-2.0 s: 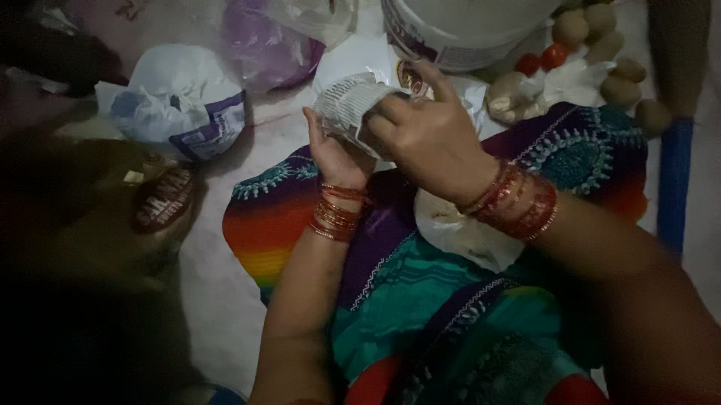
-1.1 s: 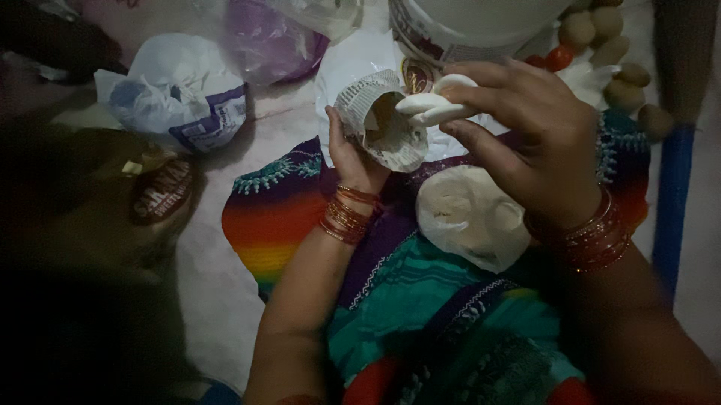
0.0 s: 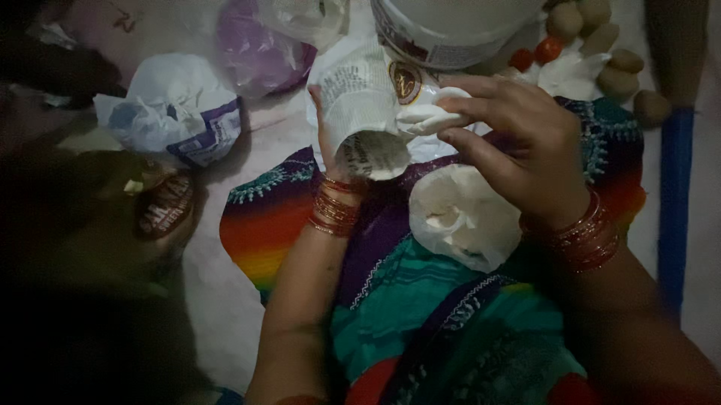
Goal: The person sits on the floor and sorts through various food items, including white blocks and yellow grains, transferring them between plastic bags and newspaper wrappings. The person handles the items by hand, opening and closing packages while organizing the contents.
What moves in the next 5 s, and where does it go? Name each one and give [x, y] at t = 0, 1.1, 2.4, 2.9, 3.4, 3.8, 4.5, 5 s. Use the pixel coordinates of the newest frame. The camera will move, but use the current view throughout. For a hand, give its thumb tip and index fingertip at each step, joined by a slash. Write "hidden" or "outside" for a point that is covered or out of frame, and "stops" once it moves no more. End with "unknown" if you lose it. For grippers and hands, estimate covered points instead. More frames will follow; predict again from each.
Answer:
newspaper packet: [363, 118] [353, 137] [371, 123] [361, 118] [375, 127] [380, 130] [366, 134] [364, 135]
bunch of white round sweets: [433, 114] [417, 113] hidden hidden hidden hidden hidden hidden
left hand: [318, 100]/[358, 82] [306, 118]/[365, 92] [327, 118]/[363, 98] [323, 120]/[357, 105] [319, 118]/[355, 100] [333, 117]/[392, 107] [370, 136]/[376, 109] [318, 127]/[375, 97]
right hand: [446, 131]/[446, 98] [431, 123]/[426, 106] [394, 167]/[401, 162] [384, 154]/[372, 132] [409, 134]/[405, 96] [376, 113]/[329, 88] [387, 133]/[373, 93] [392, 134]/[387, 104]

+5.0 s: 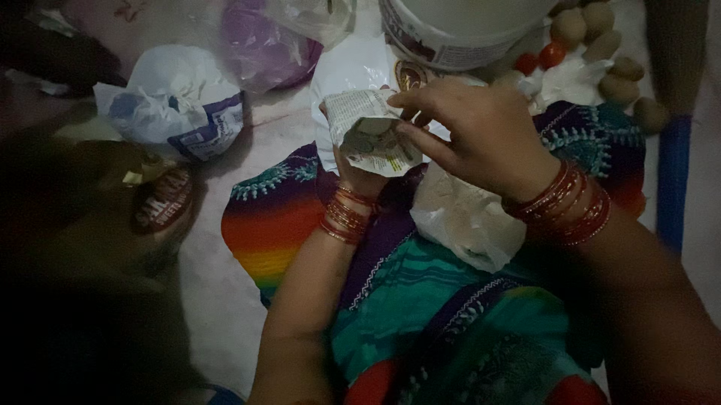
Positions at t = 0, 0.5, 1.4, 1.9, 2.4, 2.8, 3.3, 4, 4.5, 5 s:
newspaper packet: [371, 132] [370, 133] [408, 97] [432, 102] [442, 98] [430, 101] [434, 101] [418, 103] [427, 104] [415, 110]
bunch of white round sweets: hidden hidden [379, 135] [364, 117] [390, 120] [412, 135] [411, 135] [378, 128] hidden hidden
left hand: [323, 122]/[381, 93] [330, 121]/[378, 96] [331, 114]/[370, 111] [322, 107]/[351, 89] [367, 107]/[380, 95] [395, 114]/[408, 112] [393, 112]/[407, 104] [379, 123]/[376, 99] [365, 144]/[368, 138] [378, 153]/[376, 144]
right hand: [402, 131]/[398, 100] [405, 125]/[402, 102] [443, 65]/[450, 30] [446, 86]/[451, 55] [456, 78]/[462, 56] [458, 100]/[448, 91] [453, 125]/[446, 119] [445, 106]/[445, 90] [452, 94]/[448, 81] [445, 93]/[448, 86]

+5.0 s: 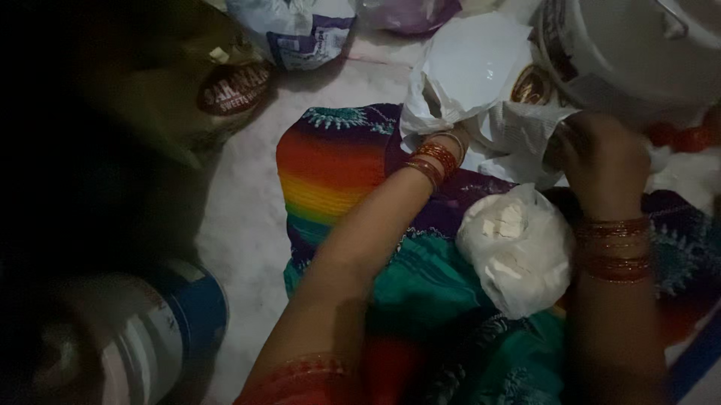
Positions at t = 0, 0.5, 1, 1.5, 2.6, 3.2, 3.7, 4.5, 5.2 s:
newspaper packet: [524, 137] [526, 142] [558, 162] [558, 162] [574, 134] [576, 101] [308, 92] [299, 111] [299, 111]
bunch of white round sweets: hidden hidden [517, 132] [521, 144] [489, 138] [486, 124] [497, 127] [517, 134] [589, 115]
left hand: [450, 155]/[451, 146] [476, 145]/[497, 127] [516, 119]/[543, 104] [517, 116]/[541, 114] [495, 110]/[507, 113] [478, 103]/[494, 101] [507, 111]/[515, 106] [500, 107]/[525, 106] [509, 116]/[528, 116]
right hand: [564, 135]/[571, 130] [569, 135]/[582, 127] [587, 124]/[601, 96] [582, 128]/[597, 102] [634, 129]/[630, 114] [617, 79]/[609, 67] [306, 56]/[308, 36] [526, 150]/[542, 114] [600, 126]/[591, 112]

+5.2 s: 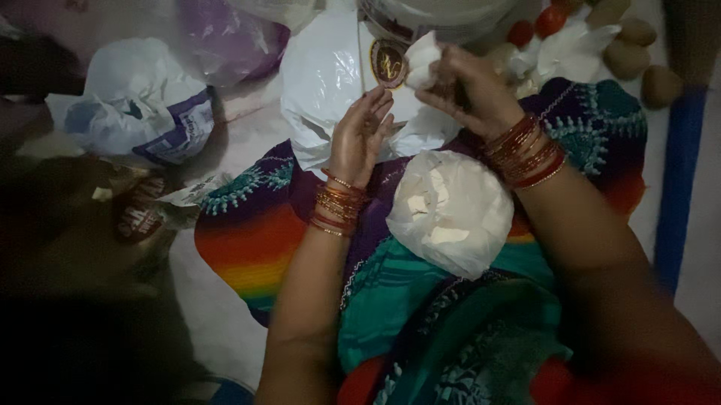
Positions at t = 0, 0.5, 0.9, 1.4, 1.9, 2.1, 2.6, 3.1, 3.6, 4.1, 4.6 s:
bunch of white round sweets: [422, 61] [433, 64] [414, 84] [396, 108] [392, 120] [414, 82] [414, 87] [468, 54] [504, 48] [532, 44] [525, 44]
white plastic bag with brown logo: [355, 84] [359, 87] [365, 90] [365, 86] [365, 85] [366, 88] [367, 88] [385, 90] stops
left hand: [362, 99]/[383, 87] [372, 132]/[387, 114] [326, 124]/[340, 84] [313, 102]/[316, 71] [310, 100]/[313, 73] [311, 100]/[314, 76] [337, 115]/[371, 88] [359, 121]/[391, 86] [378, 120]/[396, 88] [387, 131]/[399, 102] [391, 135]/[402, 106]
right hand: [435, 67]/[424, 57] [426, 82]/[420, 68] [407, 101]/[399, 88] [394, 128]/[385, 116] [392, 141]/[392, 106] [409, 102]/[415, 70] [407, 107]/[405, 81] [460, 83]/[453, 61] [531, 40]/[551, 11] [519, 66]/[530, 43] [515, 66]/[523, 41]

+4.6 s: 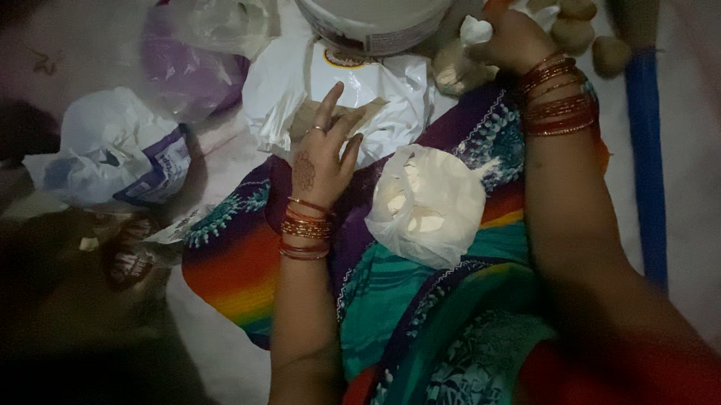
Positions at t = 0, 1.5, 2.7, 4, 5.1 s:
clear plastic bag of flour and white blocks: [426, 205] [433, 205] [439, 209] stops
left hand: [357, 140]/[361, 110] [383, 213]/[398, 204] [368, 238]/[375, 217] [394, 269]/[419, 205] [392, 259]/[422, 186]
right hand: [470, 53]/[474, 28] [496, 30]/[505, 10] [518, 219]/[502, 205] [443, 231]/[422, 216] [443, 231]/[437, 223]

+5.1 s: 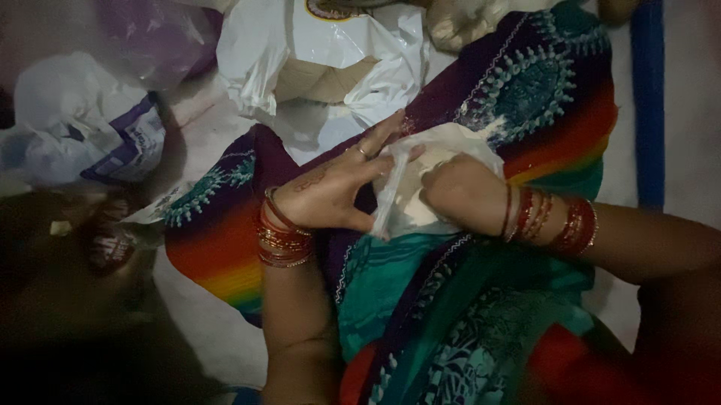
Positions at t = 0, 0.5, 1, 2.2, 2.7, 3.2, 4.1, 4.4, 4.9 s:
clear plastic bag of flour and white blocks: [434, 180] [432, 180] [430, 180] [429, 179] [428, 181] [438, 180] [428, 189] [419, 188] [416, 187]
left hand: [385, 238]/[414, 158] [380, 231]/[386, 181] [380, 234]/[407, 170] [380, 235]/[404, 168] [378, 226]/[407, 162] [383, 230]/[412, 158] [424, 170]/[437, 147] [422, 160]/[423, 100] [400, 154]/[414, 116]
right hand: [437, 204]/[431, 196] [427, 205]/[403, 185] [425, 198]/[406, 179] [440, 182]/[430, 161] [425, 189]/[419, 171] [491, 197]/[488, 167] [454, 151]/[445, 136] [441, 157]/[430, 141] [437, 174]/[423, 166]

